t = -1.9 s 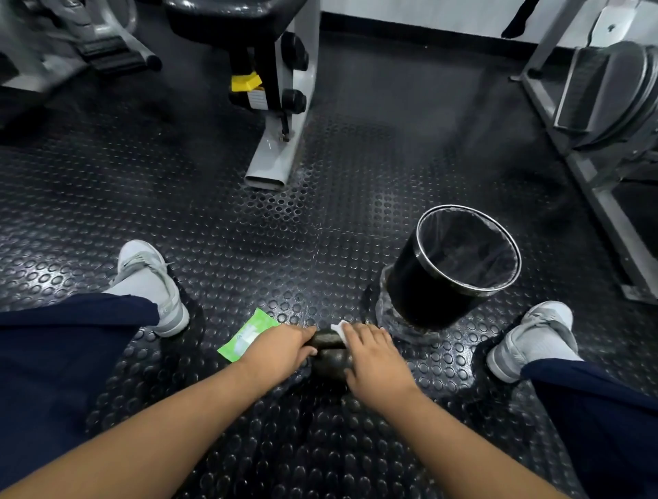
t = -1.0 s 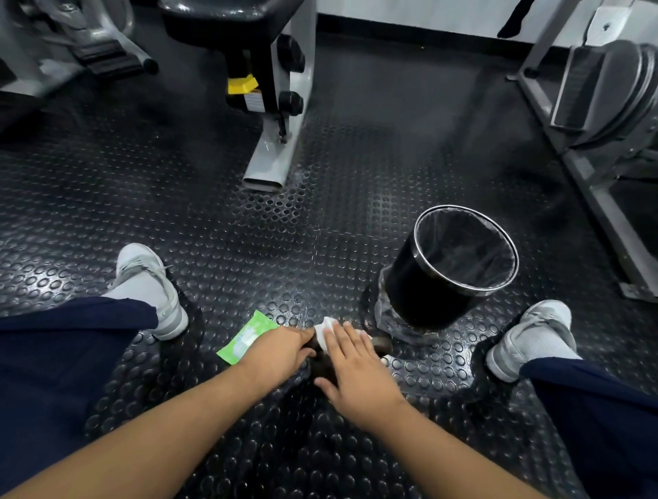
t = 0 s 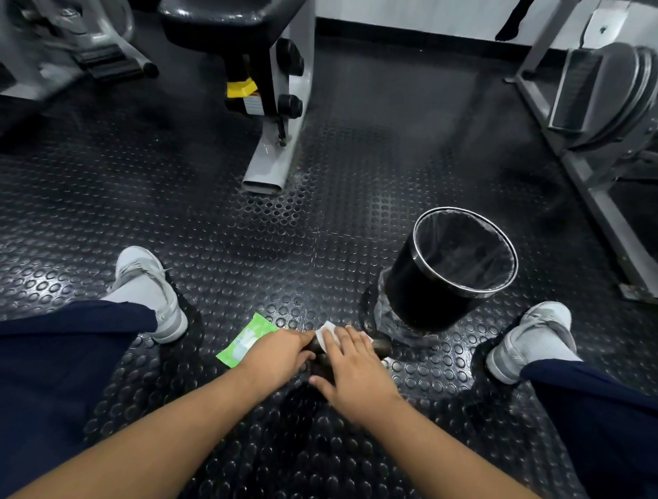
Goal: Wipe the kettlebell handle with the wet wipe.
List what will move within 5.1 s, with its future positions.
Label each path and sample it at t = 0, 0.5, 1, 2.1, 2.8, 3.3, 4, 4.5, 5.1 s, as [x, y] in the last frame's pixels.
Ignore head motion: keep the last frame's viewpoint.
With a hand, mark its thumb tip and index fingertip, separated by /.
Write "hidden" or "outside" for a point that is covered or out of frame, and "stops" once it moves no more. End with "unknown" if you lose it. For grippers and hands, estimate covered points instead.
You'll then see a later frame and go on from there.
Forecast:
left hand: [312, 348]/[316, 331] [309, 347]/[319, 331] [308, 352]/[316, 342] stops
right hand: [310, 371]/[327, 324] [302, 373]/[318, 326] [301, 355]/[321, 334] [320, 345]/[341, 338] [317, 336]/[343, 337] [323, 332]/[346, 337] [307, 350]/[325, 330] [310, 345]/[325, 336] [312, 352]/[327, 330]

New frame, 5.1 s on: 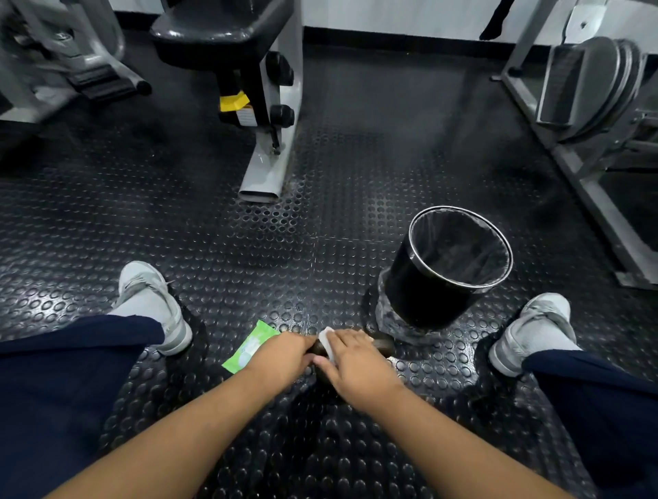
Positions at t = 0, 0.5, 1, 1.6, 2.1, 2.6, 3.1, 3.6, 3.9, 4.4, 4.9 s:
white wet wipe: [327, 341] [323, 342] [322, 341] [364, 393] [327, 356] [330, 353] [334, 350] [335, 350] [348, 348] stops
right hand: [316, 355]/[329, 333] [311, 359]/[328, 334] [320, 343]/[323, 335] [375, 390]/[372, 386] [329, 362]/[325, 344] [333, 349]/[327, 342] [340, 342]/[332, 343] [344, 330]/[340, 341] [359, 326]/[344, 343] [359, 317]/[336, 343] [362, 315]/[339, 343]

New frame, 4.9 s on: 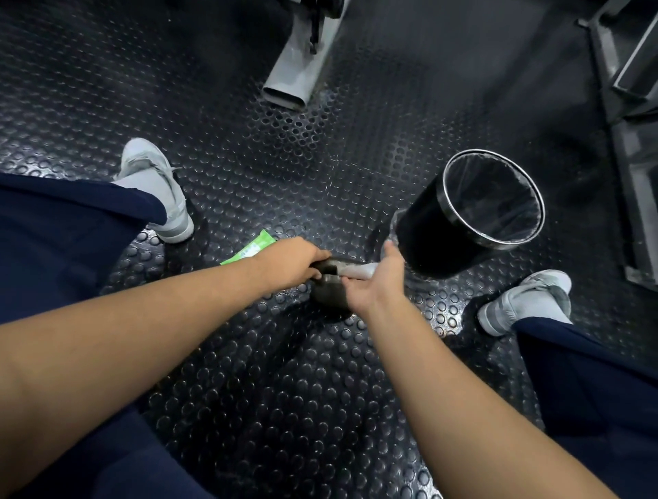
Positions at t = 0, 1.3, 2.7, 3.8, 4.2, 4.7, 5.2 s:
white wet wipe: [359, 271] [376, 273] [362, 273] [348, 269] [346, 269] [371, 276] [377, 276]
right hand: [376, 240]/[347, 263] [400, 244]/[372, 268] [390, 242]/[357, 259] [381, 237]/[342, 258] [379, 240]/[350, 262] [397, 254]/[361, 268] [405, 257]/[371, 272]

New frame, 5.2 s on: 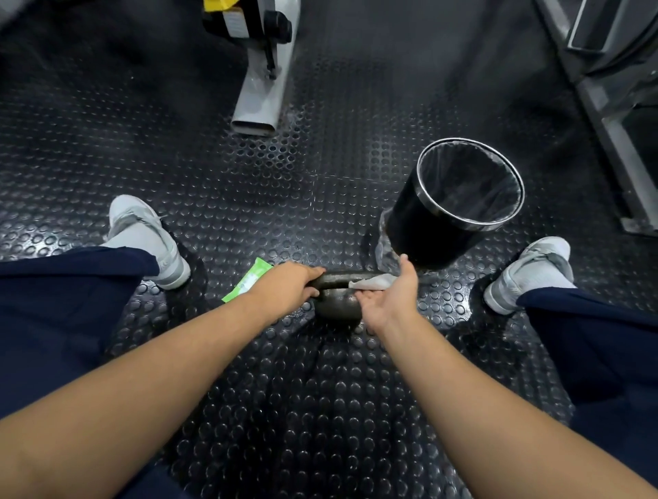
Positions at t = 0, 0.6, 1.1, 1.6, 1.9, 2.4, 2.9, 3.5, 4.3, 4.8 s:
white wet wipe: [373, 282] [342, 278] [336, 278] [337, 279] [355, 276] [354, 276] [336, 278] [345, 278] [337, 281] [342, 284]
right hand: [396, 258]/[367, 278] [377, 253]/[338, 262] [370, 252]/[330, 263] [377, 253]/[338, 265] [393, 254]/[353, 263] [390, 254]/[352, 263] [373, 252]/[336, 261] [379, 253]/[344, 265] [369, 253]/[329, 269] [392, 261]/[342, 270]

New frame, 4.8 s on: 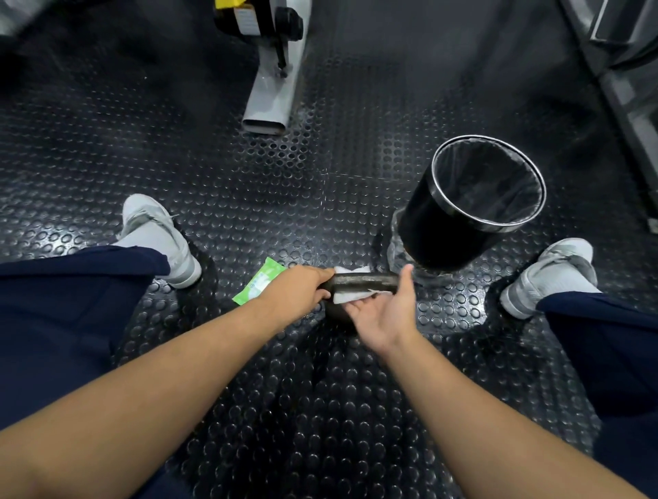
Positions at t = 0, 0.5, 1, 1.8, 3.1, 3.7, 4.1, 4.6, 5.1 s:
white wet wipe: [354, 286] [375, 290] [362, 283] [353, 286] [345, 301] [352, 253] [289, 218] [308, 254] [326, 287]
left hand: [326, 286]/[334, 260] [327, 288]/[334, 261] [327, 286]/[335, 259] [326, 285]/[335, 260] [328, 288]/[334, 262] [335, 255]/[351, 263] [284, 204]/[288, 220] [346, 239]/[357, 282] [352, 242]/[345, 284]
right hand: [406, 263]/[354, 272] [425, 263]/[377, 271] [401, 259]/[358, 271] [393, 261]/[353, 272] [361, 278]/[344, 288] [360, 253]/[346, 246] [344, 256]/[355, 235] [356, 290]/[354, 275] [352, 289]/[354, 274]

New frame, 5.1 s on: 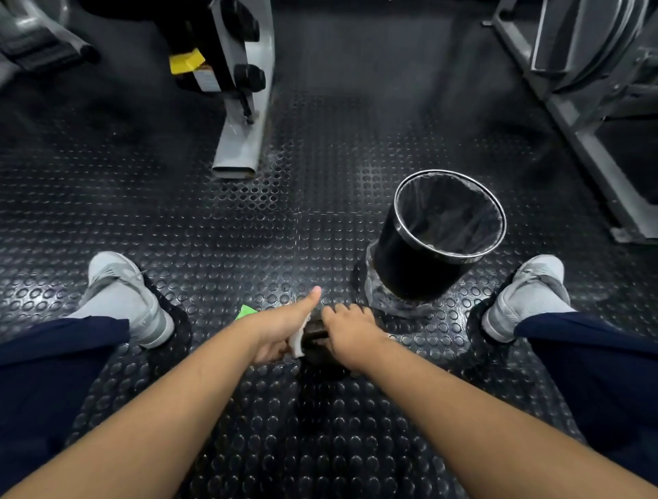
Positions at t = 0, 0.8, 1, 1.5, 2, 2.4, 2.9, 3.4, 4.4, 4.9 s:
white wet wipe: [298, 337] [295, 336] [303, 353] [289, 336] [287, 335] [303, 352] [289, 342] [291, 335] [292, 341] [293, 343]
left hand: [319, 289]/[319, 330] [312, 286]/[313, 316] [314, 289]/[326, 335] [318, 279]/[320, 327] [317, 273]/[319, 321] [309, 290]/[328, 336] [325, 287]/[327, 330] [324, 275]/[316, 342] [310, 285]/[323, 332] [307, 281]/[317, 339]

